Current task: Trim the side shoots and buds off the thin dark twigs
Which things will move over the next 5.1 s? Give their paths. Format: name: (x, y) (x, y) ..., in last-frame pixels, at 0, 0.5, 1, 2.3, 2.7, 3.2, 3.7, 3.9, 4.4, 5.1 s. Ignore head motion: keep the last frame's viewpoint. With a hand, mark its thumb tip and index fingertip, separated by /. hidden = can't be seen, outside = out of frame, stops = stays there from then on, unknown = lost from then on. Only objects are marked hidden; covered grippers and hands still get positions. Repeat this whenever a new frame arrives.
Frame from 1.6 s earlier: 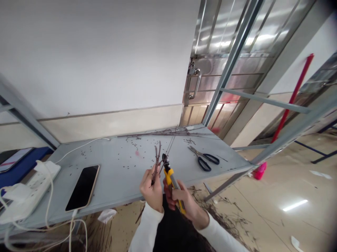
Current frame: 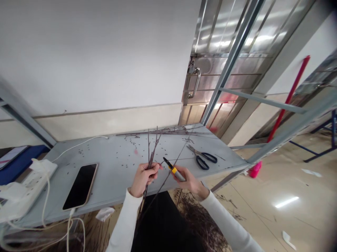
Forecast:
bunch of thin dark twigs: (149, 169) (154, 171) (153, 172) (151, 172) (147, 171) (160, 177) (156, 182) (156, 179) (152, 172) (150, 171)
yellow-handled cutting pliers: (174, 171) (178, 171) (179, 165) (179, 177) (177, 174) (175, 166) (176, 180) (180, 181) (175, 164) (179, 174)
left hand: (161, 165)/(162, 170) (165, 168)/(164, 176) (164, 174)/(158, 179) (163, 177)/(156, 181) (163, 168)/(162, 176) (163, 172)/(164, 165) (161, 173)/(163, 169) (165, 172)/(167, 170) (164, 165)/(164, 168) (160, 167)/(161, 171)
right hand: (179, 185)/(175, 177) (180, 183)/(173, 172) (187, 168)/(180, 159) (187, 189)/(182, 184) (184, 191)/(178, 183) (178, 182)/(178, 175) (187, 207)/(178, 197) (187, 206)/(179, 194) (180, 174)/(178, 166) (184, 192)/(183, 183)

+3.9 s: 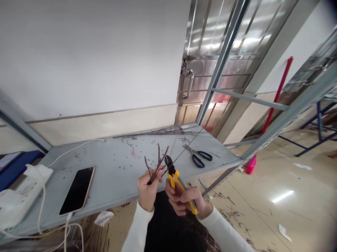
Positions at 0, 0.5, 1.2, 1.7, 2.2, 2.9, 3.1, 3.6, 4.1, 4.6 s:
bunch of thin dark twigs: (153, 178) (149, 171) (146, 171) (141, 171) (142, 172) (139, 172) (139, 173) (130, 178) (127, 176) (132, 177)
yellow-handled cutting pliers: (175, 178) (171, 163) (174, 172) (222, 164) (192, 160) (168, 159) (166, 158) stops
left hand: (161, 171)/(163, 169) (160, 164)/(160, 167) (157, 166)/(158, 171) (150, 166)/(151, 171) (152, 165)/(156, 171) (148, 164)/(153, 171) (149, 165)/(152, 171) (144, 168)/(151, 173) (140, 167)/(148, 172) (146, 166)/(151, 172)
right hand: (182, 202)/(175, 191) (176, 172)/(174, 164) (180, 189)/(179, 180) (217, 167)/(216, 161) (185, 166)/(188, 163) (172, 161)/(165, 162) (163, 177)/(155, 176) (155, 172)/(150, 179) (164, 183)/(156, 178) (167, 179)/(163, 181)

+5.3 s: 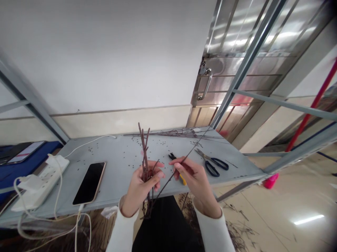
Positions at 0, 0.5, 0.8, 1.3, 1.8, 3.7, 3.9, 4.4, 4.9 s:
bunch of thin dark twigs: (146, 177) (154, 172) (150, 170) (147, 171) (148, 170) (169, 185) (167, 184) (154, 176) (151, 178)
black-handled scissors: (211, 162) (211, 162) (211, 162) (211, 162) (209, 160) hidden (196, 168) (189, 168) (184, 172)
left hand: (164, 171)/(161, 167) (172, 172)/(172, 171) (166, 168)/(166, 169) (162, 167)/(161, 170) (163, 165)/(163, 166) (164, 181)/(169, 175) (164, 181)/(168, 175) (167, 175)/(166, 178) (161, 181)/(161, 183)
right hand: (175, 163)/(170, 166) (171, 163)/(169, 163) (208, 160)/(205, 158) (213, 168)/(216, 163) (206, 163)/(211, 159) unknown

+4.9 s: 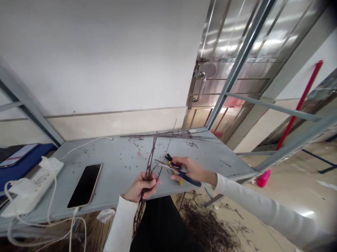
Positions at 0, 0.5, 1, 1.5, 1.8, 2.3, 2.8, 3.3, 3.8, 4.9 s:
bunch of thin dark twigs: (147, 178) (144, 177) (142, 176) (141, 176) (141, 177) (143, 176) (144, 177) (142, 179) (153, 182) (139, 178)
yellow-handled cutting pliers: (174, 166) (174, 166) (174, 166) (174, 166) (179, 162) (178, 165) (175, 164) (171, 166) (175, 164) (181, 182)
black-handled scissors: (178, 171) (185, 173) (202, 161) stops
left hand: (157, 181)/(157, 183) (155, 178)/(156, 181) (153, 175)/(153, 179) (153, 175)/(153, 178) (153, 174)/(154, 177) (154, 173)/(155, 175) (156, 175)/(157, 178) (155, 176)/(156, 179) (165, 173)/(162, 179) (147, 175)/(149, 178)
right hand: (171, 181)/(178, 170) (178, 181)/(186, 173) (202, 163)/(204, 162) (175, 179)/(179, 164) (184, 171)/(184, 164) (186, 180)/(179, 170) (183, 180)/(175, 169) (183, 179)/(176, 171) (178, 168)/(177, 160) (192, 202)/(182, 196)

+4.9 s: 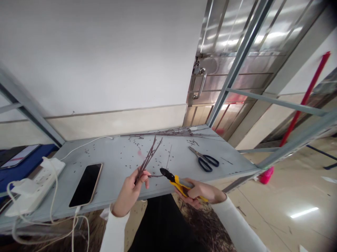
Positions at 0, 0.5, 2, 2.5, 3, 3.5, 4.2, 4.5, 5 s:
bunch of thin dark twigs: (138, 177) (150, 179) (148, 178) (155, 178) (152, 175) (150, 177) (143, 177) (143, 175) (143, 180)
yellow-handled cutting pliers: (177, 182) (184, 186) (178, 180) (177, 166) (173, 175) (173, 176) (178, 172) (176, 183) (178, 171)
left hand: (147, 173)/(149, 176) (161, 176)/(159, 176) (160, 170)/(160, 181) (157, 174)/(163, 174) (155, 169)/(159, 176) (158, 170)/(159, 179) (156, 171)/(153, 181) (154, 169)/(152, 176) (157, 176)/(152, 185)
right hand: (193, 200)/(182, 194) (202, 209)/(189, 204) (175, 203)/(171, 188) (182, 178)/(181, 170) (181, 200)/(173, 186) (178, 197)/(172, 185) (183, 183)/(180, 174) (181, 202)/(178, 192) (186, 180)/(183, 169)

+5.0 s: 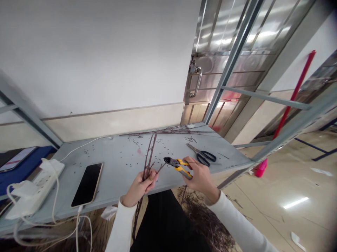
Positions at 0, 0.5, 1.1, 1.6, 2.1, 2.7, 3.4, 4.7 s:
yellow-handled cutting pliers: (179, 165) (179, 178) (182, 168) (178, 182) (179, 168) (174, 178) (176, 168) (178, 167)
left hand: (158, 171)/(154, 181) (155, 168)/(148, 177) (158, 174)/(150, 178) (156, 170)/(148, 176) (157, 167)/(157, 175) (155, 164)/(153, 169) (160, 170)/(161, 176) (161, 173)/(164, 173)
right hand: (186, 175)/(182, 165) (186, 196)/(182, 188) (191, 173)/(187, 167) (191, 209)/(182, 196) (187, 175)/(184, 169) (178, 199)/(174, 189) (186, 182)/(180, 167) (186, 176)/(181, 163)

